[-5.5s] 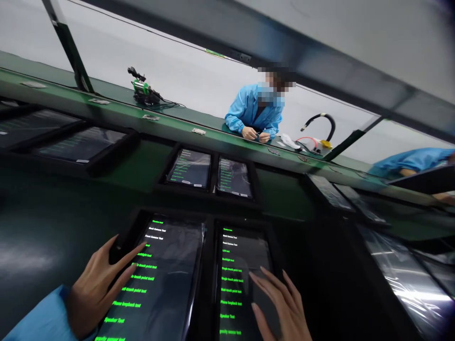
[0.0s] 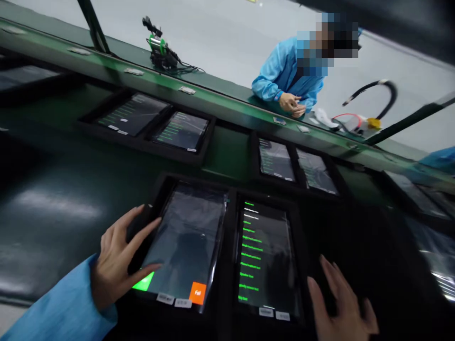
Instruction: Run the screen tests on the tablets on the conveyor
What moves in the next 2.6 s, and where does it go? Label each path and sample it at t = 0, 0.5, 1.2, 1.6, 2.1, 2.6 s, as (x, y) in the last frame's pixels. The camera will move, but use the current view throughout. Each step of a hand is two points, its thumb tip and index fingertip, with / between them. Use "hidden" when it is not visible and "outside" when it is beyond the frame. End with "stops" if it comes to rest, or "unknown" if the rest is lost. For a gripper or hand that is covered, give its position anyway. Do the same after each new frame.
left hand: (154, 256)/(154, 223) (152, 306)/(148, 264) (220, 196)/(223, 194) (222, 204)/(218, 197) (228, 208)/(226, 200) (227, 198)/(222, 196)
right hand: (306, 282)/(318, 260) (273, 310)/(287, 269) (281, 316)/(304, 279) (279, 299)/(301, 257) (291, 228)/(289, 224) (292, 216)/(287, 213)

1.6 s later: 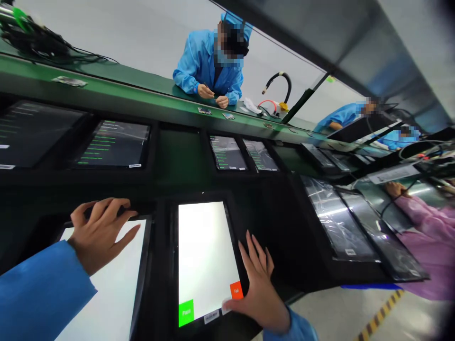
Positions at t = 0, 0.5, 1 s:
left hand: (136, 222)/(135, 214) (148, 224)/(148, 214) (145, 213)/(140, 212)
right hand: (220, 294)/(237, 241) (224, 218)/(225, 213) (224, 205)/(223, 202)

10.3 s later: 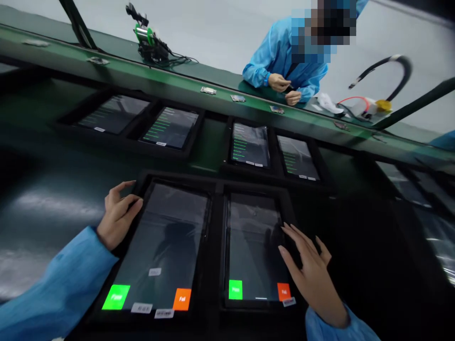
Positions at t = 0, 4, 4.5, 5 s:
right hand: (280, 250)/(281, 230) (230, 292)/(239, 299) (231, 291)/(234, 299) (256, 279)/(253, 286)

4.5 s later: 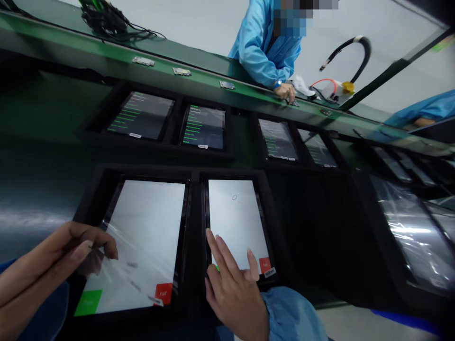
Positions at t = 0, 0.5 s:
right hand: (211, 273)/(215, 279) (233, 257)/(232, 264)

